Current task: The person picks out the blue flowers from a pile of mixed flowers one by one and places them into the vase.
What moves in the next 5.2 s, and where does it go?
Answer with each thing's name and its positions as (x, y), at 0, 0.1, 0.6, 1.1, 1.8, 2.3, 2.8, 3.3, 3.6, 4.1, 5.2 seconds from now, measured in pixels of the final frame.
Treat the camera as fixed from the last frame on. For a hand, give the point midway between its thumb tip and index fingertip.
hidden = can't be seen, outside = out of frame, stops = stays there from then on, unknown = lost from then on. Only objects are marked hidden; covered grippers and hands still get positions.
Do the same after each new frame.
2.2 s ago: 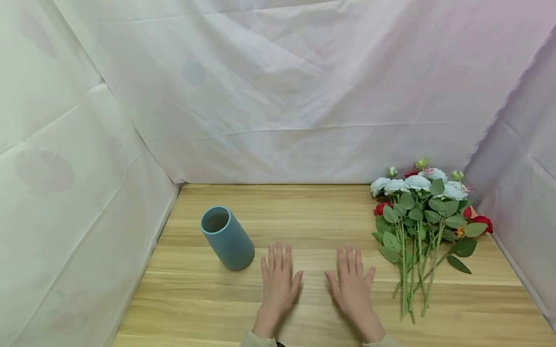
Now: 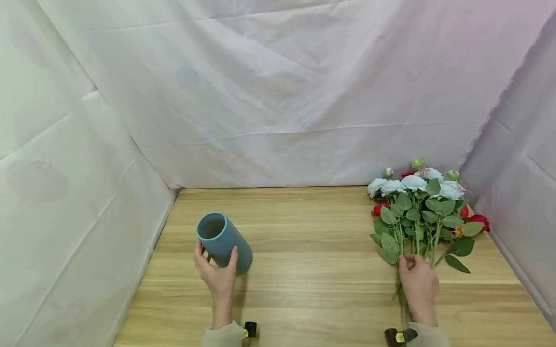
light blue flower stem: (394, 211) (394, 211) (395, 212) (394, 211) (395, 211) (394, 211) (393, 211) (393, 212) (392, 211) (391, 204) (385, 195)
left hand: (217, 245) (217, 245) (216, 244) (218, 243) (217, 243) (217, 243) (217, 243) (220, 244) (221, 244) (223, 245) (228, 246)
right hand: (406, 260) (406, 258) (403, 253) (404, 251) (404, 249) (403, 249) (403, 249) (403, 250) (403, 249) (402, 245) (393, 239)

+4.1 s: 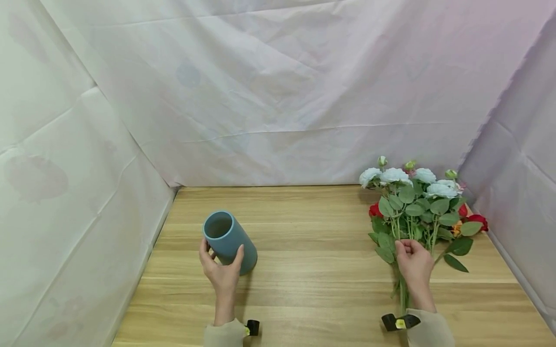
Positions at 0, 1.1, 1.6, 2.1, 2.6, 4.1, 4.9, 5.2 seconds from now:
blue cylindrical vase: (230, 243) (236, 243) (240, 244) (244, 246) (248, 246) (259, 248) (264, 248) (266, 248)
light blue flower stem: (391, 203) (385, 194) (380, 195) (379, 195) (377, 193) (366, 195) (356, 195) (352, 195)
left hand: (223, 243) (228, 244) (233, 244) (237, 246) (240, 247) (253, 249) (259, 249) (261, 249)
right hand: (401, 244) (392, 238) (389, 239) (388, 238) (384, 239) (375, 240) (366, 241) (362, 241)

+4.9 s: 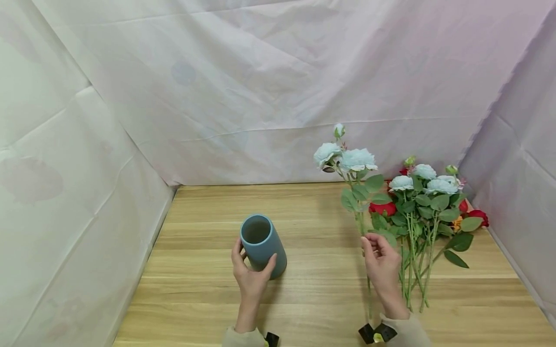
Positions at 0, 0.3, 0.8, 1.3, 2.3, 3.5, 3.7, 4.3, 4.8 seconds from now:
light blue flower stem: (355, 193) (351, 193) (345, 193) (338, 195) (333, 193) (324, 193) (322, 194) (313, 198) (313, 198)
left hand: (258, 248) (260, 249) (262, 248) (264, 248) (257, 252) (328, 266) stops
right hand: (365, 239) (361, 240) (355, 240) (349, 241) (345, 239) (330, 237) (325, 239) (320, 241) (320, 241)

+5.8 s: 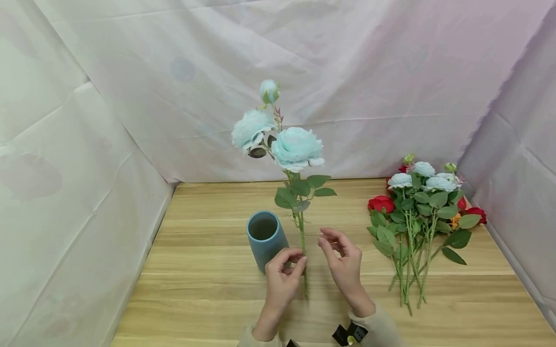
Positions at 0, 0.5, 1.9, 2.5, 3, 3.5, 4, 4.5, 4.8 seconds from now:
light blue flower stem: (296, 191) (280, 180) (228, 131) (216, 127) (211, 124) (220, 132) (224, 143) (229, 152) (233, 156)
left hand: (307, 259) (295, 251) (261, 213) (254, 205) (252, 201) (254, 205) (253, 209) (253, 213) (253, 214)
right hand: (322, 237) (352, 239) (396, 244) (417, 247) (423, 249) (422, 250) (421, 250) (419, 249) (417, 248)

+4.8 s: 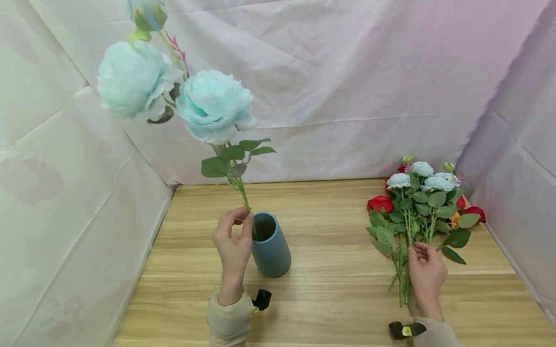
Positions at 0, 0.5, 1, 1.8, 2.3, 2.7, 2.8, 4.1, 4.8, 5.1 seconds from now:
light blue flower stem: (230, 156) (226, 155) (226, 156) (235, 155) (239, 155) (237, 154) (234, 154) (240, 148) (235, 162) (224, 170)
left hand: (250, 213) (250, 214) (251, 216) (252, 218) (255, 221) (255, 223) (255, 224) (254, 229) (260, 234) (256, 231)

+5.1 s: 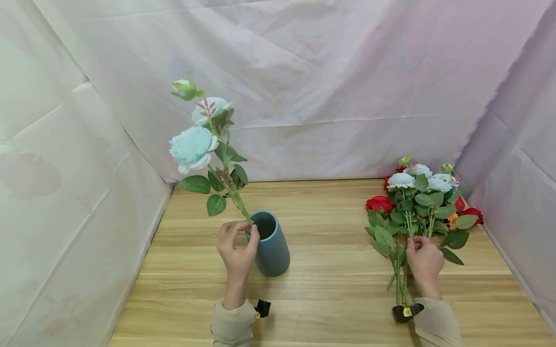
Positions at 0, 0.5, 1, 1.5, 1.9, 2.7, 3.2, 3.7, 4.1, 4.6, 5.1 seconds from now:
light blue flower stem: (222, 172) (228, 181) (229, 185) (236, 198) stops
light blue flower stem: (409, 202) (410, 202) (410, 202) (410, 202) (410, 202) (411, 193) (408, 186) (408, 182) (406, 182) (399, 182) (386, 180)
left hand: (253, 228) (256, 231) (257, 234) (256, 235) (256, 233) (265, 244) (283, 249) (283, 249) (283, 251) (292, 255) (299, 256)
right hand: (415, 241) (415, 242) (416, 242) (415, 241) (416, 241) (418, 234) (413, 228) (412, 227) (410, 226) (402, 227) (386, 226)

